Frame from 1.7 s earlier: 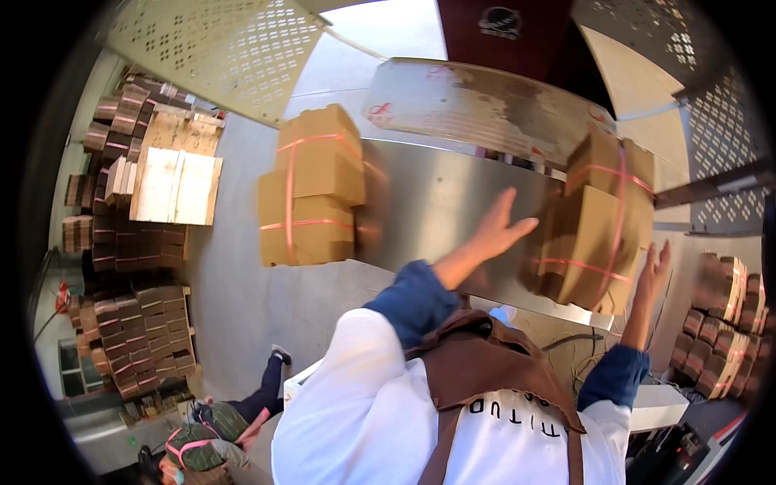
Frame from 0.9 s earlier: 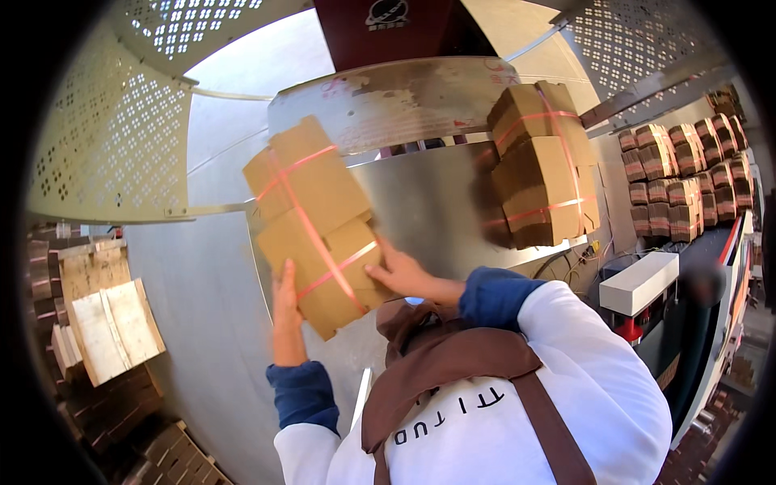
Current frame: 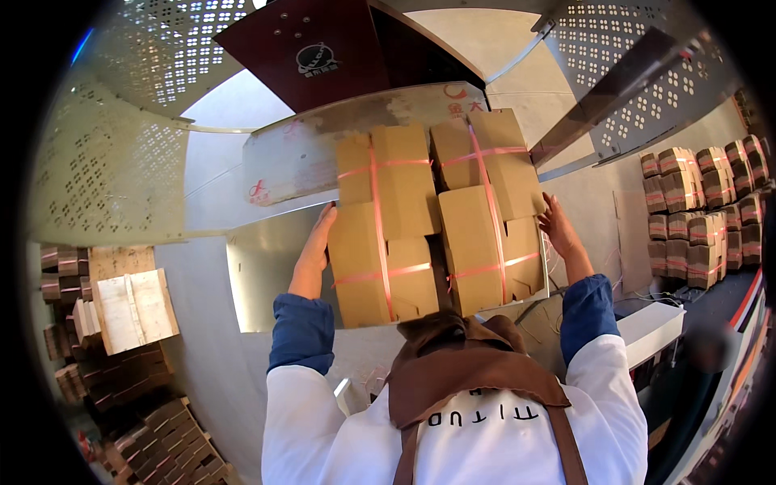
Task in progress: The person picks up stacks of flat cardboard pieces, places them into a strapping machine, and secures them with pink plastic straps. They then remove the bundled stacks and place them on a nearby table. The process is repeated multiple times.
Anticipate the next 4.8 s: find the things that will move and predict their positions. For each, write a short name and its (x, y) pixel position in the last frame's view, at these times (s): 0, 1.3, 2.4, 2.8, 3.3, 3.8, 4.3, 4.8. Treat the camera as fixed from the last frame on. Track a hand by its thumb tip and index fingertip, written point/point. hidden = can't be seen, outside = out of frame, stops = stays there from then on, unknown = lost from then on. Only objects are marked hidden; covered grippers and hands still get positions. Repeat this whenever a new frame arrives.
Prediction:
strapped cardboard bundle: (386, 226) (380, 209) (380, 202) (383, 198) (378, 219) (397, 292) (440, 250) (478, 205)
strapped cardboard bundle: (487, 209) (493, 201) (480, 207) (479, 210) (483, 201) (347, 222) (341, 238) (367, 220)
left hand: (332, 210)/(340, 207) (337, 195)/(346, 187) (335, 195)/(345, 188) (335, 191)/(345, 185) (330, 208)/(345, 212) (418, 384)/(430, 363) (298, 260)/(310, 256) (329, 235)/(338, 234)
right hand: (554, 198)/(541, 197) (527, 188)/(528, 189) (519, 190)/(525, 192) (518, 194)/(521, 195) (517, 182)/(518, 183) (320, 224)/(303, 186) (481, 246)/(488, 240) (518, 193)/(515, 195)

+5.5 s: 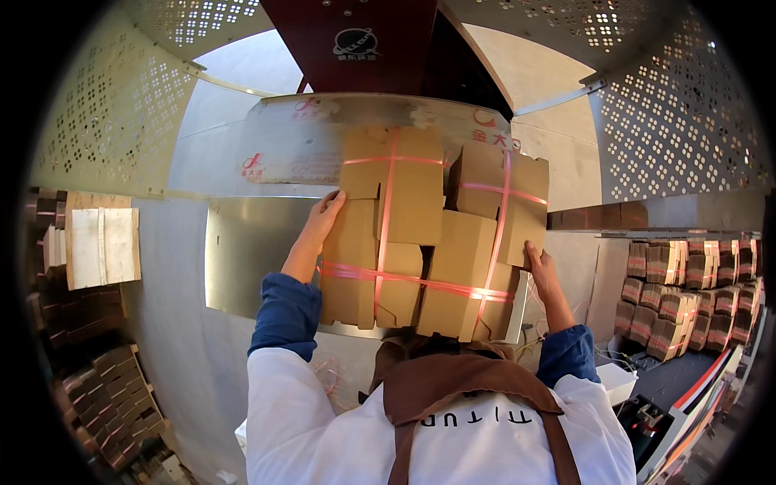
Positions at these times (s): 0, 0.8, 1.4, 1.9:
strapped cardboard bundle: (485, 240) (483, 242) (477, 237) (472, 232)
strapped cardboard bundle: (383, 227) (383, 228) (362, 215) (361, 208)
left hand: (344, 194)/(346, 192) (345, 197)/(345, 194) (330, 190)/(327, 189) (331, 187)/(327, 183)
right hand: (530, 243)/(525, 246) (528, 245)/(525, 250) (509, 239)/(511, 240) (503, 234)/(507, 235)

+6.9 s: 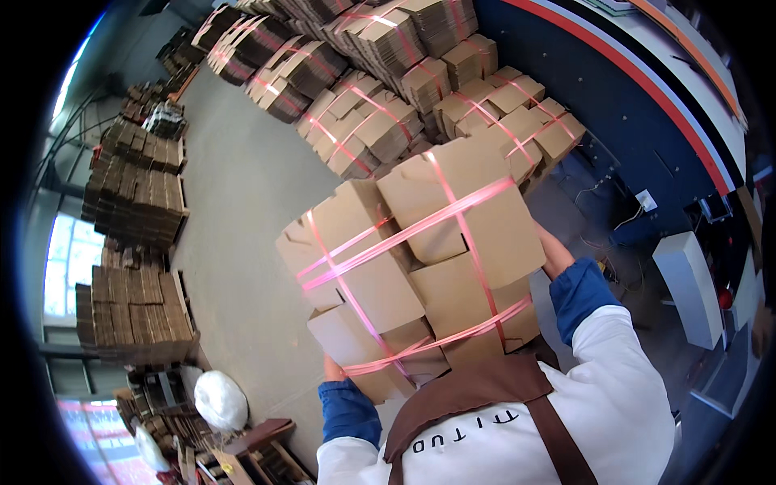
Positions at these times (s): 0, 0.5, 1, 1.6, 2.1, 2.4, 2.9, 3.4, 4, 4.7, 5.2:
strapped cardboard bundle: (467, 242) (486, 272) (442, 210) (440, 199) (450, 199) (450, 199) (450, 199) (450, 199) (450, 199) hidden hidden
strapped cardboard bundle: (354, 289) (400, 222) (396, 158) (401, 154) (406, 155) (406, 155) (406, 155) (406, 155) hidden hidden hidden
loose pink plastic strap: hidden hidden hidden (580, 257) (580, 257) (580, 257) (580, 257) (580, 257) (580, 257) (508, 420) (541, 466)
right hand: (523, 204)/(513, 206) (517, 262)/(509, 262) (473, 241)/(466, 239) (473, 236)/(468, 243) (460, 365)/(458, 371) (499, 379)/(495, 380) (531, 358)/(527, 358) (554, 320)/(558, 320) (568, 289)/(568, 288) (468, 447)/(462, 456) (506, 480)/outside

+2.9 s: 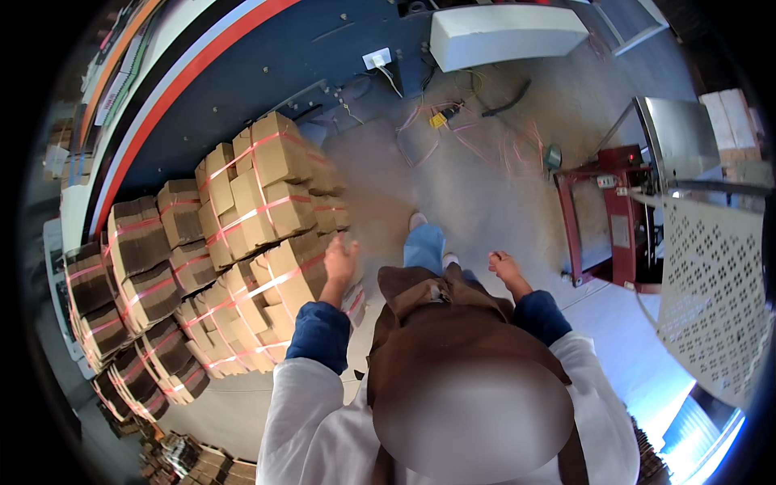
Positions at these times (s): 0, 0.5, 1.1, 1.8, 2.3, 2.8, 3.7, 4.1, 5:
loose pink plastic strap: (420, 136) (420, 136) (420, 136) (546, 286) (608, 278) (577, 229) (572, 158) (579, 176) hidden
left hand: (356, 245)/(340, 234) (450, 257)/(442, 244) (449, 250)/(435, 239) (432, 249)/(423, 240) (400, 207)/(391, 196) outside (399, 6)/outside (400, 3)/outside (542, 19)/outside
right hand: (490, 256)/(490, 257) (465, 208)/(467, 201) (446, 161)/(446, 159) (556, 330)/(563, 337) (606, 309)/(608, 319) (565, 256)/(560, 260) (577, 190)/(573, 196) (562, 206)/(561, 208) (629, 87)/(625, 90)

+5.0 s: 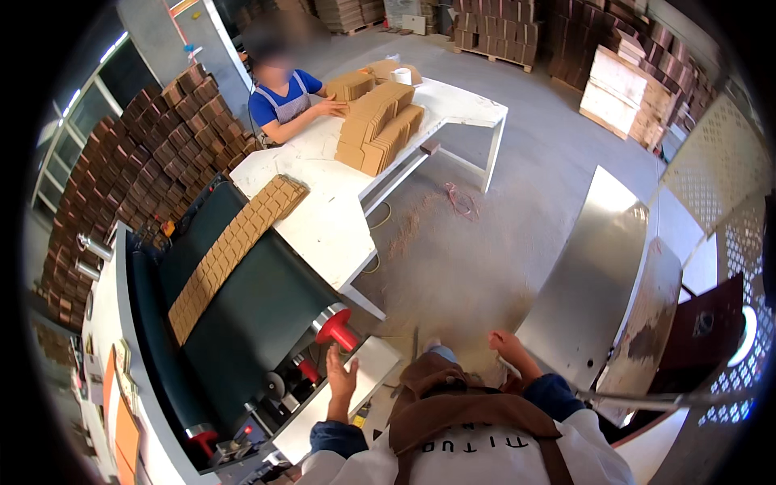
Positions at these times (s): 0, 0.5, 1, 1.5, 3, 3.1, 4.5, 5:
stack of flat cardboard pieces: (378, 126) (378, 126) (378, 126) (377, 126) (538, 240) (562, 253) (597, 355) (595, 351)
left hand: (357, 360)/(335, 344) (369, 235)/(347, 231) (358, 173)/(331, 179) (378, 166)/(344, 170) (561, 231)/(558, 261) (586, 247)/(578, 264) (586, 323)/(611, 328) (576, 323)/(594, 320)
right hand: (490, 339)/(489, 339) (526, 231)/(524, 232) (496, 152)/(496, 158) (403, 97)/(400, 111) (490, 277)/(487, 281) (523, 303)/(514, 300) (563, 391)/(560, 395) (558, 347)/(556, 375)

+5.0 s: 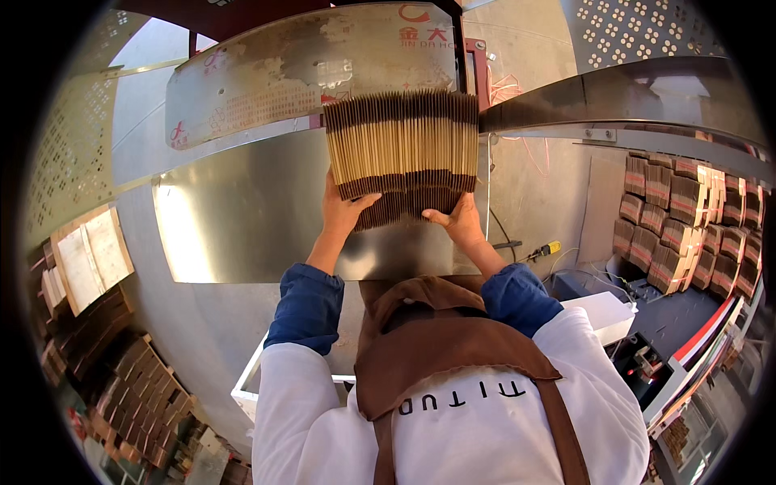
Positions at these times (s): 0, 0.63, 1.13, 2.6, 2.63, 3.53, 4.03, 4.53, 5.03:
stack of flat cardboard pieces: (403, 155) (416, 152) (416, 131) (425, 103) (426, 103) (424, 105) (423, 105) (425, 108) (410, 169)
left hand: (376, 197)/(349, 167) (383, 193)/(350, 157) (377, 169)/(346, 133) (382, 145)/(350, 112) (382, 145)/(350, 112) (384, 146)/(354, 111) (386, 146)/(354, 111) (386, 144)/(356, 110) (382, 211)/(347, 178)
right hand: (430, 211)/(456, 179) (437, 208)/(467, 191) (442, 184)/(466, 162) (443, 171)/(471, 151) (443, 171)/(471, 151) (440, 172)/(469, 152) (441, 171)/(470, 151) (440, 172)/(469, 152) (434, 226)/(462, 197)

